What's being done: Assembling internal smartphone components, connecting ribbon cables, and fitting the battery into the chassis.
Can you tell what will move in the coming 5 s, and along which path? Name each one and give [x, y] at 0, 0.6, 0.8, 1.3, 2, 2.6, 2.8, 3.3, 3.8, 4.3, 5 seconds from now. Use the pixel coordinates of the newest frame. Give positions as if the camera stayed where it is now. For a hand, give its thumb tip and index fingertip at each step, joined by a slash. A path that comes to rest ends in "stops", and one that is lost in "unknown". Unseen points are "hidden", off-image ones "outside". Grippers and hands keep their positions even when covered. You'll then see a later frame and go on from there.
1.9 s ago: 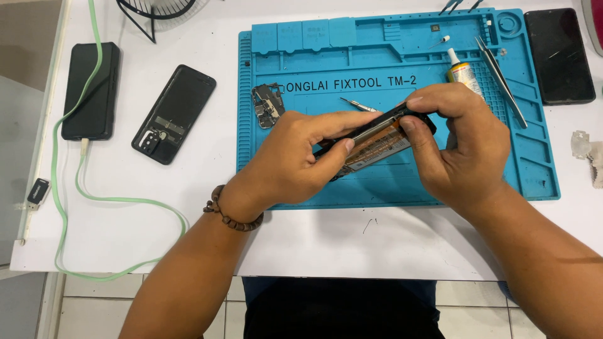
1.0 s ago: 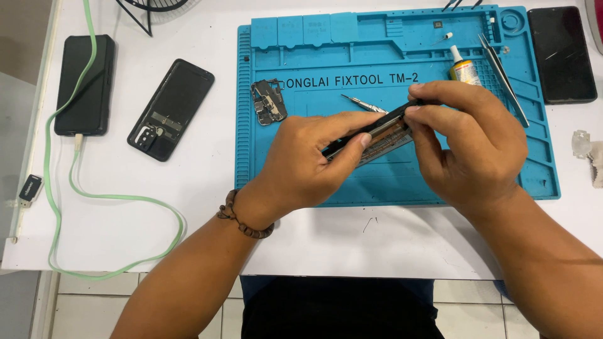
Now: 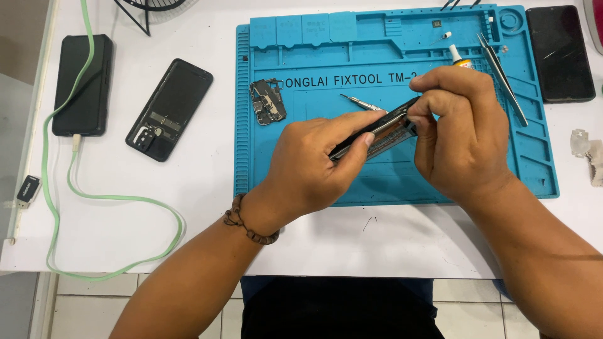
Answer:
opened smartphone chassis with battery and orange ribbon cables: [381, 134] [380, 135] [380, 135] [378, 134] [378, 136] [374, 141] [372, 141] [371, 141] [372, 142] [376, 145] [374, 149]
left hand: [364, 138]/[381, 115] [369, 134]/[375, 132] [369, 134]/[375, 133] [367, 131]/[373, 130] [369, 134]/[379, 127] [336, 142]/[380, 120] [323, 153]/[379, 116] [333, 146]/[377, 116] [332, 141]/[377, 116] [357, 132]/[371, 126] [374, 139]/[377, 141]
right hand: [427, 105]/[420, 108] [426, 108]/[420, 117] [424, 115]/[419, 122] [411, 107]/[415, 101] [423, 106]/[418, 113] [430, 97]/[423, 106] [430, 98]/[422, 105] [430, 96]/[423, 105] [428, 99]/[424, 104] [421, 109]/[417, 114] [407, 134]/[404, 135]

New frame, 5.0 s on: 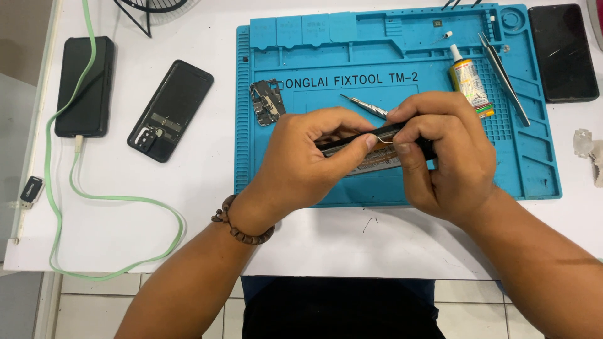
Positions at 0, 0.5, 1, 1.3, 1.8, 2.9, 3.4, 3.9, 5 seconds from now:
left hand: [373, 140]/[376, 142] [366, 131]/[362, 136] [371, 137]/[377, 121] [373, 138]/[367, 143] [373, 141]/[358, 149] [381, 152]/[382, 147] stops
right hand: [406, 134]/[404, 135] [409, 128]/[403, 107] [403, 134]/[395, 125] [403, 139]/[390, 128] [400, 142]/[389, 128] [403, 149]/[395, 138] stops

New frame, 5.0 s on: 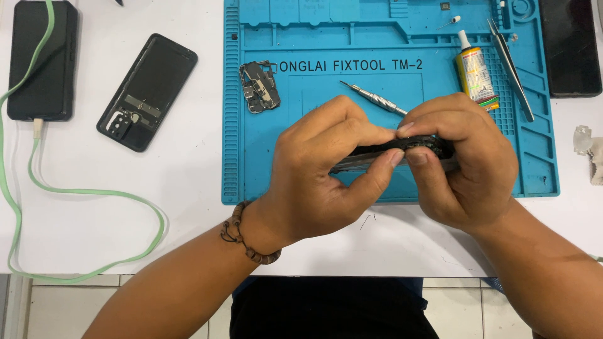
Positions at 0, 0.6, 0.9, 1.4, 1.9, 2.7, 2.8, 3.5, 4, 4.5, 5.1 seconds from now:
left hand: [394, 152]/[395, 144] [396, 152]/[397, 144] [403, 158]/[398, 146] [405, 149]/[396, 146] [406, 149]/[391, 147] [399, 145]/[398, 141] [400, 145]/[397, 139] [395, 145]/[393, 144] [395, 137]/[397, 142] [401, 141]/[396, 131] [400, 144]/[395, 133]
right hand: [417, 144]/[409, 132] [421, 145]/[410, 133] [421, 148]/[410, 137] [423, 146]/[407, 134] [418, 147]/[400, 134] [411, 153]/[403, 112] [412, 152]/[403, 111] [414, 153]/[406, 109] [411, 154]/[405, 108] stops

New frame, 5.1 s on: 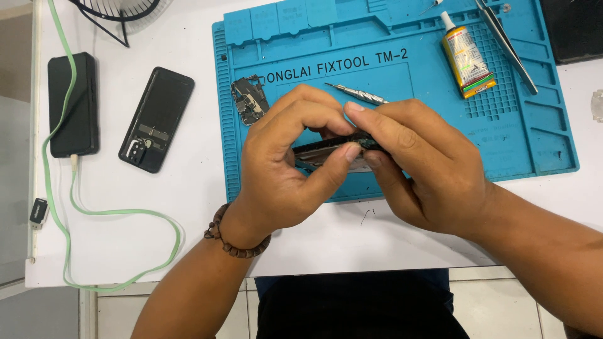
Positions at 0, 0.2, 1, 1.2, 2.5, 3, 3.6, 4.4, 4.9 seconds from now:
opened smartphone chassis with battery and orange ribbon cables: [334, 152] [334, 152] [333, 148] [332, 148] [334, 150] [335, 152] [336, 155] [346, 144] [360, 133]
left hand: [352, 144]/[349, 133] [351, 144]/[348, 133] [342, 142]/[348, 129] [343, 143]/[348, 129] [338, 143]/[348, 129] [339, 149]/[348, 132] [339, 152]/[344, 141] [336, 141]/[350, 134] [342, 128]/[357, 134]
right hand: [372, 150]/[358, 111] [372, 150]/[358, 111] [382, 124]/[372, 139] [384, 123]/[375, 139] [397, 133]/[372, 144] [387, 145]/[382, 145] [378, 142]/[380, 155] [382, 131]/[395, 117] [388, 108]/[373, 85]

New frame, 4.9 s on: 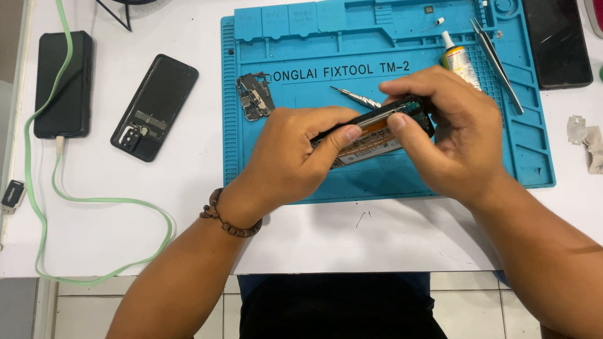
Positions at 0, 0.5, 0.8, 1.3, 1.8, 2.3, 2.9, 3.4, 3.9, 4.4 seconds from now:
opened smartphone chassis with battery and orange ribbon cables: [370, 134] [370, 86] [334, 77] [332, 120] [344, 133] [347, 136] [338, 140] [347, 153] stops
left hand: [356, 127]/[366, 135] [322, 96]/[332, 61] [314, 92]/[315, 61] [325, 102]/[333, 85] [334, 118]/[338, 104] [341, 121]/[345, 105] [336, 109]/[344, 91] [348, 113]/[360, 102] [347, 113]/[359, 113] [343, 113]/[363, 106]
right hand: [398, 112]/[385, 89] [442, 67]/[433, 61] [402, 96]/[397, 97] [369, 131]/[371, 134] [378, 130]/[379, 130] [383, 129]/[383, 127] [413, 108]/[428, 60] [420, 129]/[461, 109] [413, 128]/[431, 118] [415, 125]/[436, 119]

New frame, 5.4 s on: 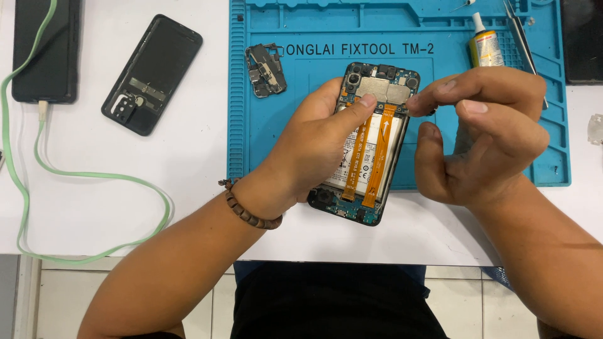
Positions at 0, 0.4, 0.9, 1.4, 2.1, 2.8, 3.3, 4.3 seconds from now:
opened smartphone chassis with battery and orange ribbon cables: [365, 143] [365, 144] [363, 144] [359, 141] [354, 133] [363, 122] [359, 119] [335, 98]
left hand: [371, 96]/[384, 92] [372, 97]/[386, 94] [372, 97]/[384, 96] [366, 94]/[380, 89] [359, 84]/[373, 79] [362, 84]/[371, 67] [362, 87]/[364, 74] [330, 61]/[332, 44]
right hand: [443, 117]/[475, 114] [443, 117]/[472, 114] [443, 116]/[463, 115] [434, 120]/[446, 121] [435, 129]/[453, 134] [405, 108]/[412, 82] [394, 121]/[404, 84] [368, 153]/[368, 79]

